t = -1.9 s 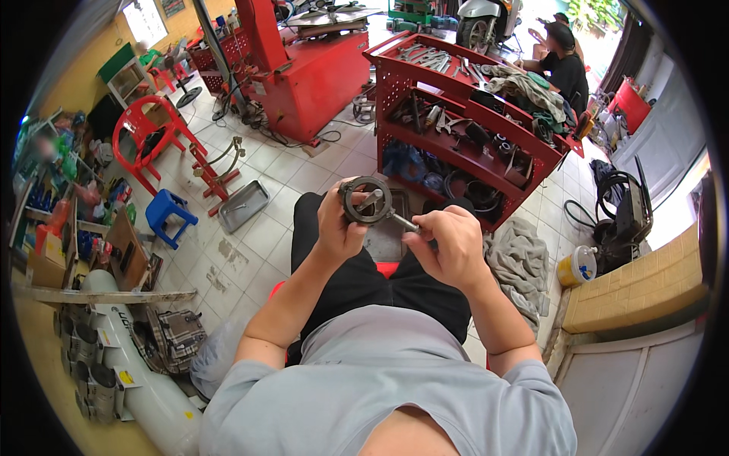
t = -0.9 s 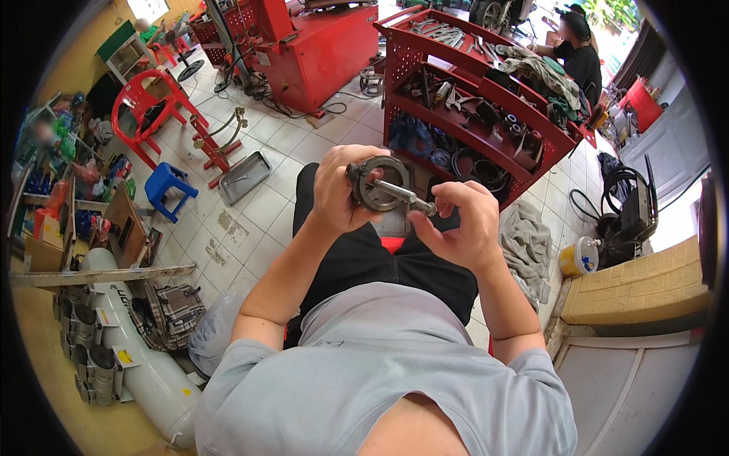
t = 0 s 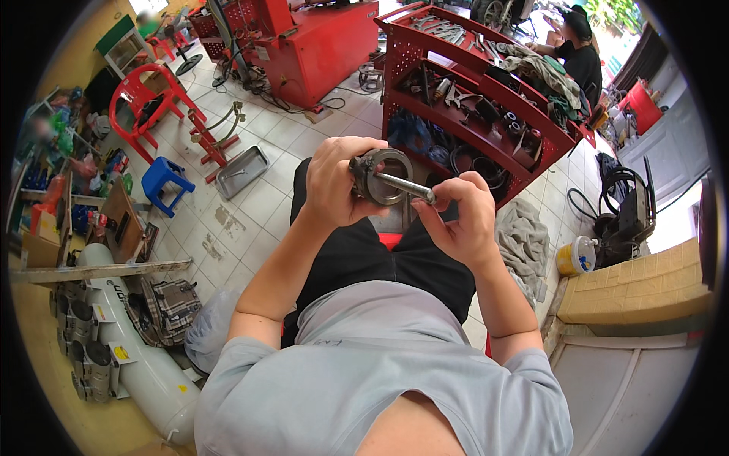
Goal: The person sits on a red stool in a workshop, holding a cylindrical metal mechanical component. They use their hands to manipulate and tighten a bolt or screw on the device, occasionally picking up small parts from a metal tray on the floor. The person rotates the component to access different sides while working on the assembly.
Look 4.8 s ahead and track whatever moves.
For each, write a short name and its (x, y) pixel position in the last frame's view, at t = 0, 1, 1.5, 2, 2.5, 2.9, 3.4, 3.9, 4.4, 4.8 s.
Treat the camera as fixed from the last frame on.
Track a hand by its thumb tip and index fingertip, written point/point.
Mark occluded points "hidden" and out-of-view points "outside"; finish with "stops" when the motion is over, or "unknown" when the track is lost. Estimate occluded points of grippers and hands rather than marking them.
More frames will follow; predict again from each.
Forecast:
left hand: (396, 215)/(374, 158) (397, 201)/(375, 150) (396, 201)/(372, 153) (376, 197)/(369, 160) (378, 202)/(370, 160) stops
right hand: (416, 205)/(434, 179) (422, 198)/(433, 185) (413, 203)/(432, 187) (408, 210)/(428, 199) (408, 209)/(426, 194) (409, 207)/(427, 191) (416, 207)/(438, 192) (413, 212)/(438, 184) (416, 205)/(442, 181) (417, 205)/(441, 176)

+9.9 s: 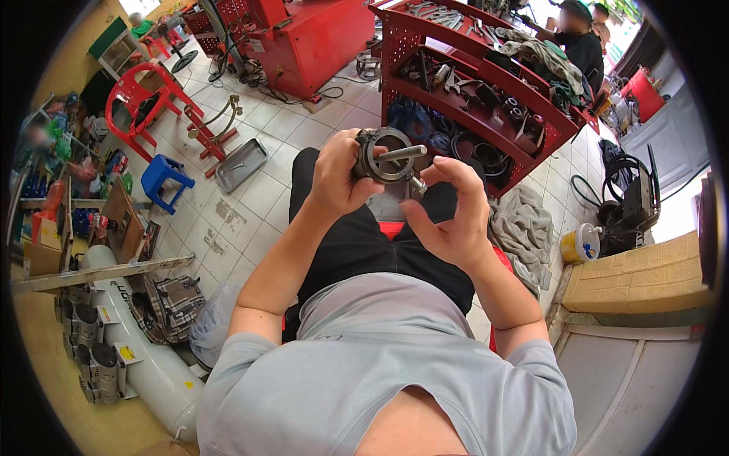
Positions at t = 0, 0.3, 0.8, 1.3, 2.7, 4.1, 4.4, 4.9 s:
cylindrical metal puller with threaded rod: (384, 156) (384, 156) (385, 156) (384, 156) (409, 133) (413, 136) (411, 130) (386, 115)
silver hex bolt: (418, 185) (417, 185) (416, 185) (416, 185) hidden (399, 120) (406, 119) (379, 117)
left hand: (391, 192)/(377, 150) (391, 192)/(377, 149) (390, 191)/(378, 149) (391, 193)/(379, 149) (410, 148)/(410, 114) (394, 117)/(426, 128) (398, 117)/(428, 128) (369, 117)/(400, 113)
right hand: (411, 196)/(436, 161) (413, 194)/(434, 161) (408, 196)/(431, 163) (408, 198)/(431, 163) (413, 140)/(418, 119) (404, 128)/(406, 134) (386, 178)/(387, 176) (379, 193)/(378, 195)

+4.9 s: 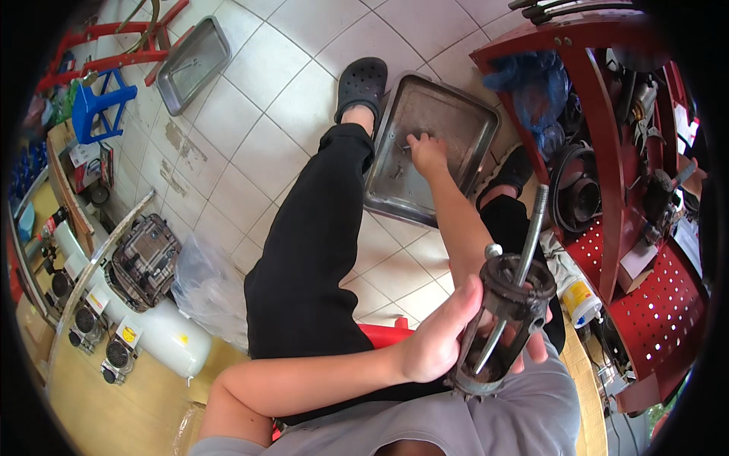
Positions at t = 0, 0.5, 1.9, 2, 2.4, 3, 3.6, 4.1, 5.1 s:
cylindrical metal puller with threaded rod: (501, 325) (499, 295) outside outside outside outside stops
silver hex bolt: (409, 147) hidden outside outside outside outside outside outside outside
left hand: (466, 265)/(540, 296) (473, 240)/(541, 275) outside outside outside outside outside outside outside
right hand: (416, 146)/(413, 143) (427, 172)/(435, 166) outside outside outside outside outside outside outside

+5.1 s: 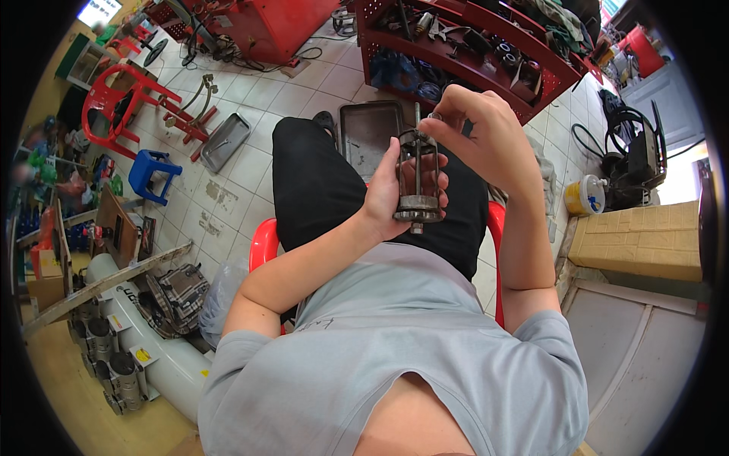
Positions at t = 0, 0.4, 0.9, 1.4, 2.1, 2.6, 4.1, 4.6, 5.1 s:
left hand: (391, 136)/(444, 161) (392, 136)/(444, 161) (394, 137)/(444, 162) (391, 139)/(445, 160) (394, 139)/(435, 166) (393, 137)/(431, 165) stops
right hand: (428, 127)/(441, 115) (426, 127)/(436, 113) (429, 124)/(432, 107) (428, 124)/(425, 105) (428, 130)/(436, 115) (436, 128)/(438, 111) (433, 124)/(449, 112) stops

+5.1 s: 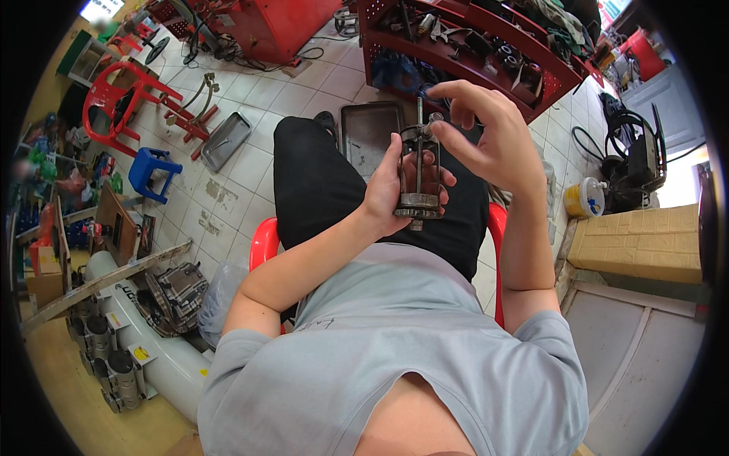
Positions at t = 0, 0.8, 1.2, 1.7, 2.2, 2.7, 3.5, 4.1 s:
right hand: (433, 122)/(452, 116) (436, 127)/(454, 119) (434, 123)/(444, 110) (442, 125)/(450, 114) (441, 129)/(451, 118) (434, 128)/(447, 117) (434, 126)/(452, 118) (423, 135)/(439, 117)

